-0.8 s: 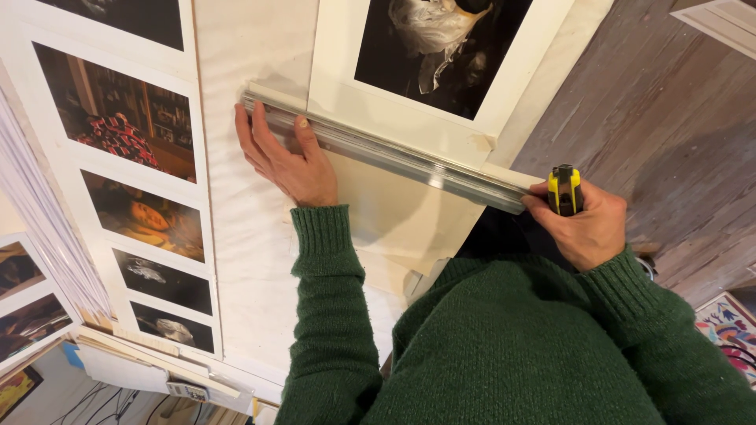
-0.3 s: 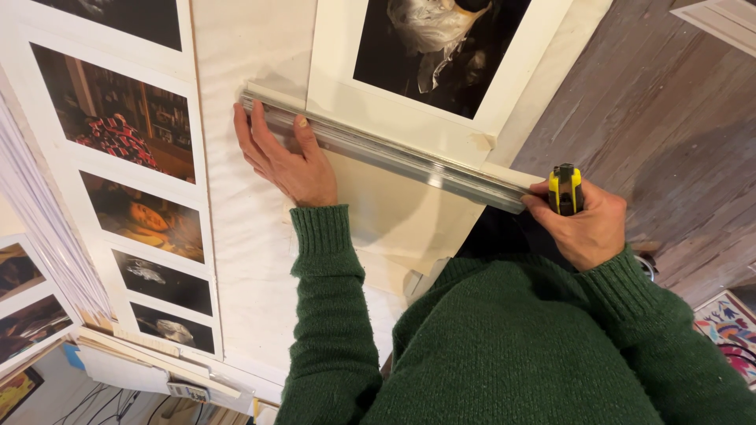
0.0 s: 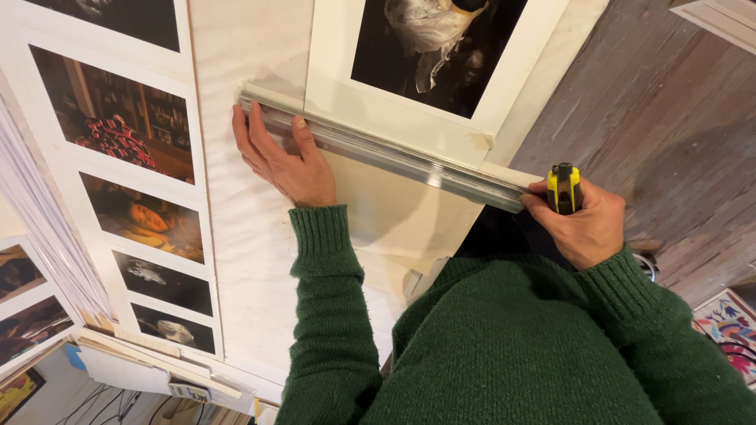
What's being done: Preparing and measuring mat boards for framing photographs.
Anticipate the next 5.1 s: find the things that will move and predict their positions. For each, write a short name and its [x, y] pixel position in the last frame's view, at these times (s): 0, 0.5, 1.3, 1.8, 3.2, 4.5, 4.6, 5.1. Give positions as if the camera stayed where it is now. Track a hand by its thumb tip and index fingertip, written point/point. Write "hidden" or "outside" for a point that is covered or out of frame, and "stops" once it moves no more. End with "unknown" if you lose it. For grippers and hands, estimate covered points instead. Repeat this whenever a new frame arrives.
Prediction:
yellow and black utility knife: [563, 190] [564, 189] [563, 191] [560, 188] [588, 192] [328, 147] [327, 147] [401, 171]
left hand: [297, 115]/[254, 103] [296, 116]/[254, 104] [299, 118]/[256, 105] [341, 133]/[308, 122] [442, 173]/[351, 152] [415, 164]/[351, 133] [417, 163]/[352, 132] [450, 181]/[349, 143]
right hand: [528, 198]/[535, 186] [528, 197]/[535, 187] [527, 200]/[536, 188] [526, 197]/[535, 186] [600, 201]/[595, 191] [349, 158]/[310, 127] [352, 158]/[313, 128] [426, 179]/[386, 155]

